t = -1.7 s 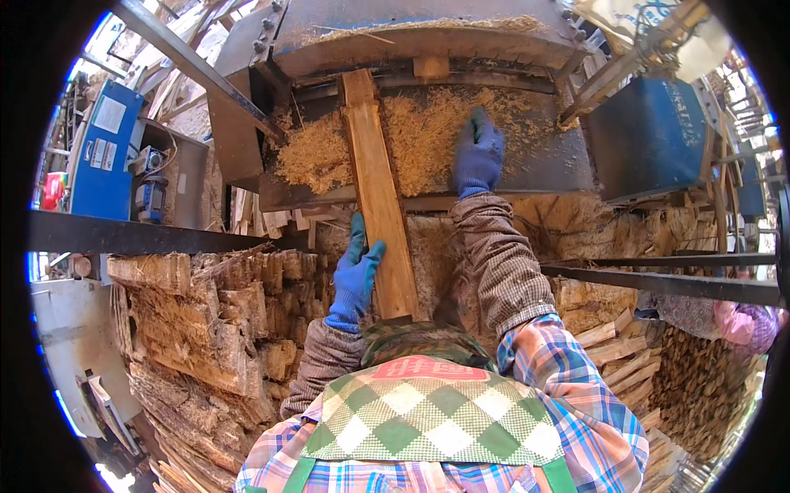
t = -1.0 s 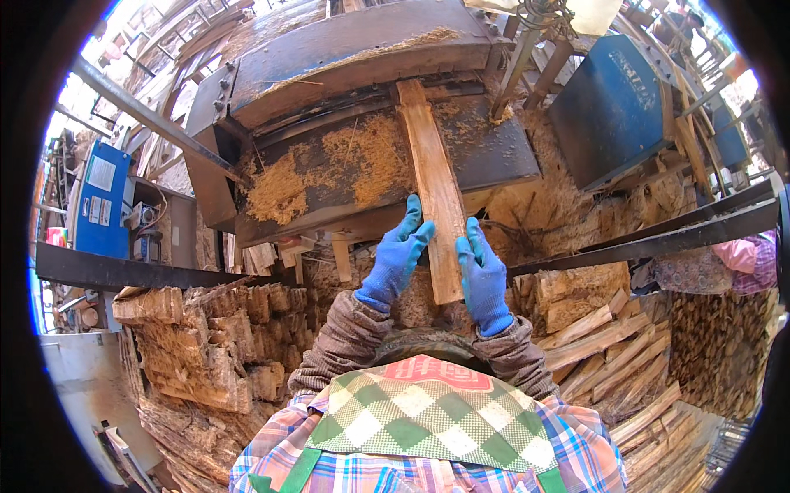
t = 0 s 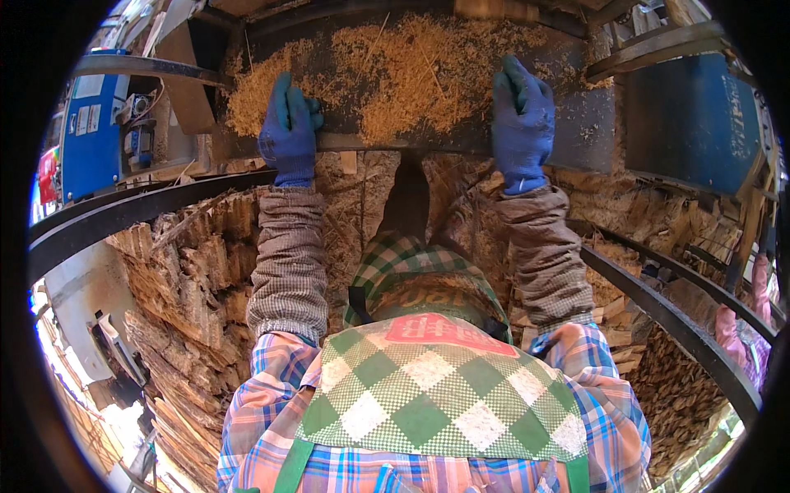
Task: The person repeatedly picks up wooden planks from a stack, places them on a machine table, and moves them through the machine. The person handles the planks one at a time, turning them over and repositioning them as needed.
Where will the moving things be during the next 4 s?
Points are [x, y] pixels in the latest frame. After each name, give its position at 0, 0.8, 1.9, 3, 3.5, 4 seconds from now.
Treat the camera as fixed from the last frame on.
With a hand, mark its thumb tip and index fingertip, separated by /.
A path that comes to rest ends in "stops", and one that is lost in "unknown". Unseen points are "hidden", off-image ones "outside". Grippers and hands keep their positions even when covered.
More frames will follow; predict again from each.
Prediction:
left hand: [297, 91]/[287, 76] [277, 97]/[272, 77] [314, 94]/[302, 73] [321, 92]/[306, 74] [315, 94]/[289, 76] [409, 242]/[386, 242]
right hand: [499, 76]/[512, 62] [595, 113]/[616, 97] [620, 112]/[623, 112] [615, 114]/[619, 113] [614, 111]/[615, 106] [614, 42]/[616, 31]

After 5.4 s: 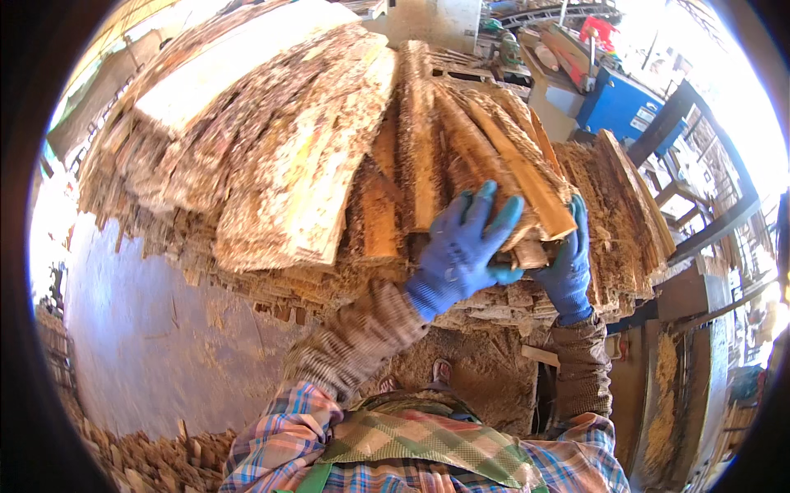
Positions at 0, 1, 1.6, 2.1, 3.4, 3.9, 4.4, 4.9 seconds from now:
bundle of rough wooden planks: [484, 160] [480, 193] [470, 184] [458, 289] [599, 369] [674, 330] [692, 334] [690, 330]
left hand: [513, 273]/[513, 195] [429, 202]/[420, 174] [425, 165]/[443, 159] [373, 343]/[368, 325] [551, 351]/[560, 314] [691, 318]/[702, 289] [708, 311]/[717, 306] [609, 374]/[605, 389]
right hand: [520, 247]/[567, 197] [577, 203]/[569, 178] [544, 196]/[539, 176] [549, 338]/[540, 321] [569, 469]/[574, 433] [703, 366]/[709, 364] [663, 359]/[695, 380] [623, 432]/[630, 420]

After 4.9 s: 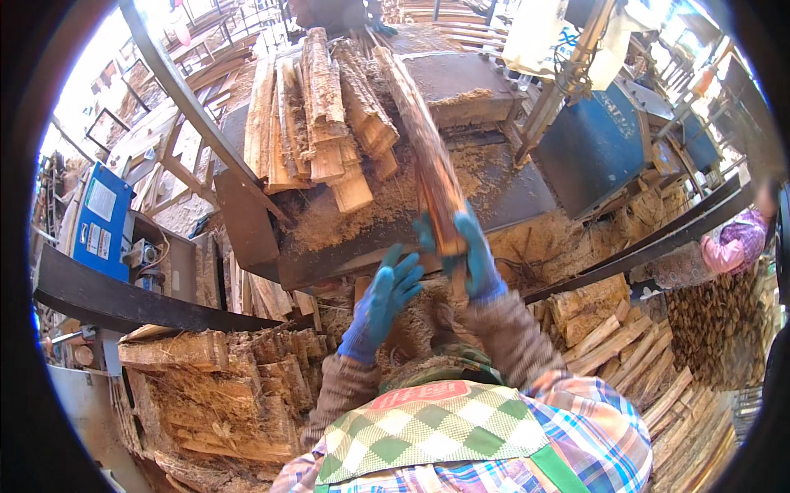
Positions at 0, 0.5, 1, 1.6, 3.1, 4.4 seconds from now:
dark bark-covered slat: [426, 154] [468, 231] [480, 104] hidden hidden hidden
smooth light wooden plank: hidden [452, 252] [454, 243] [498, 238] hidden hidden
orange wooden plank: hidden [442, 257] [440, 250] [448, 252] [464, 236] [465, 137]
left hand: [386, 266]/[402, 248] [463, 280]/[468, 275] [457, 285]/[457, 284] [446, 270]/[434, 271] [469, 259]/[458, 262] [464, 251]/[447, 228]
right hand: [460, 219]/[439, 201] [487, 319]/[485, 314] [490, 153]/[493, 144] [519, 290]/[521, 268] [493, 275]/[497, 249] [409, 142]/[402, 154]

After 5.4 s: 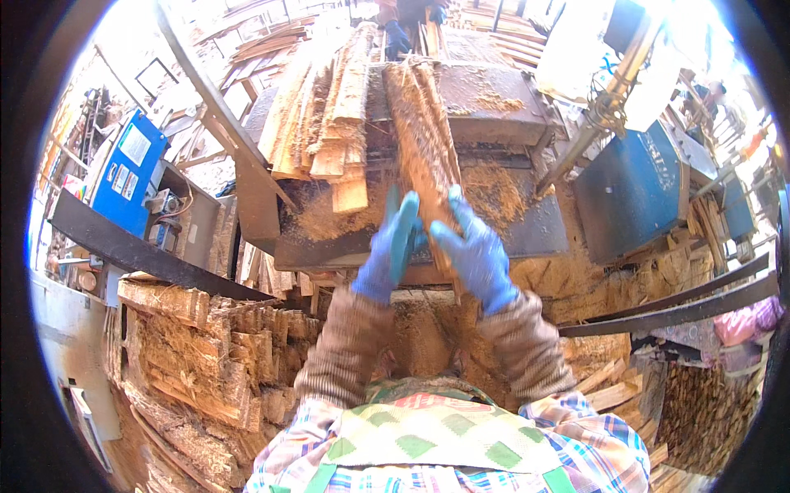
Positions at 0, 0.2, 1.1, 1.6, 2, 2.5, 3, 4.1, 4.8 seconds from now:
rough wide wooden plank: [426, 154] [450, 209] [458, 282] [493, 268] [502, 244] [494, 190] hidden hidden hidden
bark-edged wooden plank: hidden hidden [441, 286] [456, 265] [452, 258] [446, 258] [472, 266] [499, 172] hidden
thin bark offcut: hidden hidden hidden hidden hidden [409, 220] [433, 224] [532, 172] [471, 218]
reddish bark scrap: hidden [392, 192] [392, 192] [392, 192] [392, 192] [392, 192] [392, 192] [392, 192] [364, 215]
left hand: [416, 208]/[427, 205] [446, 246]/[466, 239] [444, 316]/[467, 313] [449, 288]/[458, 289] [438, 272]/[458, 273] [429, 283]/[451, 280] [460, 287]/[444, 276] [474, 174]/[474, 172] [368, 246]/[351, 231]
right hand: [437, 230]/[456, 195] [452, 338]/[472, 293] [504, 132]/[525, 118] [500, 321]/[509, 301] [519, 281]/[524, 263] [523, 204]/[527, 201] [487, 318]/[500, 291] [589, 194]/[561, 172] [505, 273]/[520, 227]

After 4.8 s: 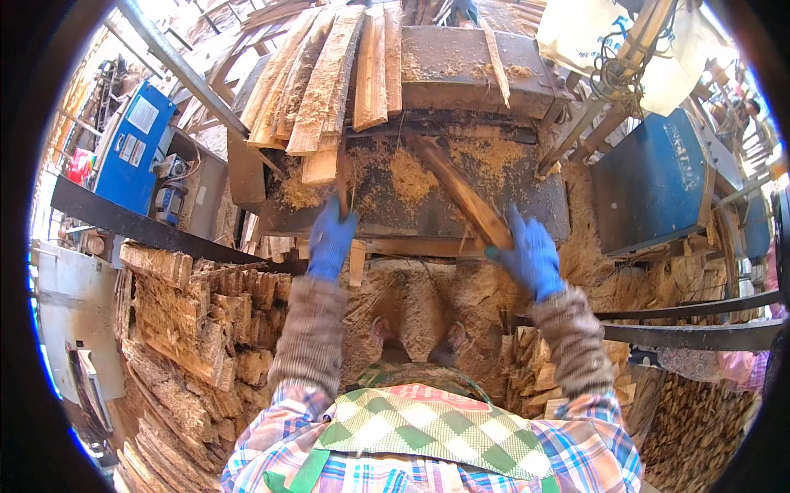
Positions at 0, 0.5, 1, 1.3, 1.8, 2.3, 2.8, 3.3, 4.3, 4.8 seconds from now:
thin bark offcut: [459, 191] [441, 307] [441, 307] [441, 307] hidden hidden hidden hidden hidden hidden
narrow bark-backed plank: hidden hidden [388, 65] [387, 50] [394, 204] [470, 280] [513, 232] [503, 194] hidden hidden
long orange wooden plank: [370, 71] [370, 71] [370, 71] [364, 69] [379, 202] [420, 271] [423, 242] [427, 238] [370, 263] [380, 256]
left hand: [347, 216]/[333, 200] [357, 304]/[350, 291] [339, 306]/[334, 293] [349, 300]/[354, 290] [402, 256]/[418, 243] [410, 269]/[430, 277] [408, 241]/[410, 250] [414, 245]/[411, 252] [358, 270]/[363, 277] [368, 259]/[375, 263]
right hand: [489, 255]/[511, 206] [489, 232]/[491, 237] [457, 218]/[456, 211] [381, 85]/[387, 92] [390, 334]/[411, 300] [465, 343]/[490, 317] [524, 269]/[531, 250] [512, 195]/[522, 192] [535, 180]/[546, 176] [538, 177]/[548, 175]

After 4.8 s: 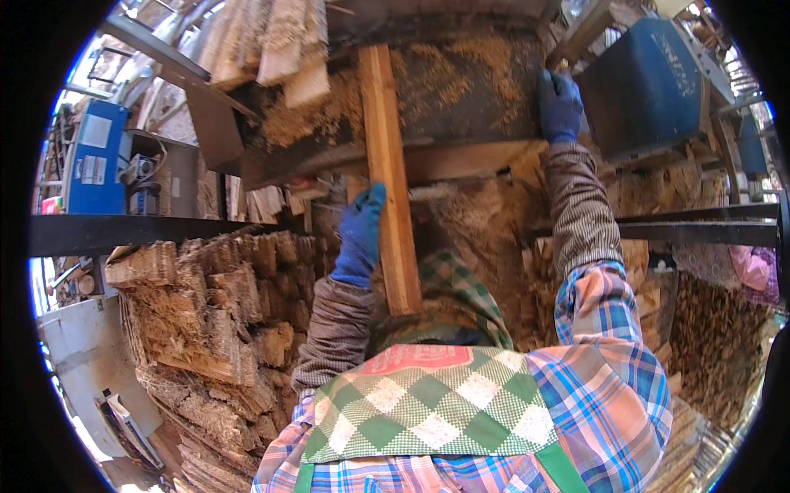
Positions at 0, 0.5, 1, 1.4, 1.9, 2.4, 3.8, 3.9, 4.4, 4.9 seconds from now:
long orange wooden plank: [389, 179] [459, 166] [492, 127] [479, 99] [457, 37] hidden hidden hidden hidden hidden
pale bark-edged plank: hidden hidden hidden hidden hidden [313, 15] [518, 120] [517, 118] [507, 66] hidden
thick bark-covered plank: hidden hidden hidden hidden hidden [311, 57] [420, 165] [418, 165] [417, 166] [391, 187]
thin wooden stick: hidden hidden hidden hidden hidden hidden [454, 156] [451, 156] [450, 159] [430, 83]
left hand: [375, 186]/[382, 190] [449, 184]/[445, 182] [505, 263]/[479, 198] [489, 215]/[473, 179] [437, 158]/[425, 145] [331, 230]/[343, 216] [410, 165]/[430, 158] [407, 167]/[428, 162] [404, 178]/[428, 172] [385, 233]/[417, 225]
right hand: [542, 75]/[550, 73] [477, 246]/[487, 214] [503, 189]/[509, 157] [502, 145]/[507, 127] [475, 63]/[484, 54] [308, 45]/[306, 46] [543, 182]/[542, 167] [542, 177]/[542, 164] [535, 86]/[539, 85] [405, 126]/[418, 134]

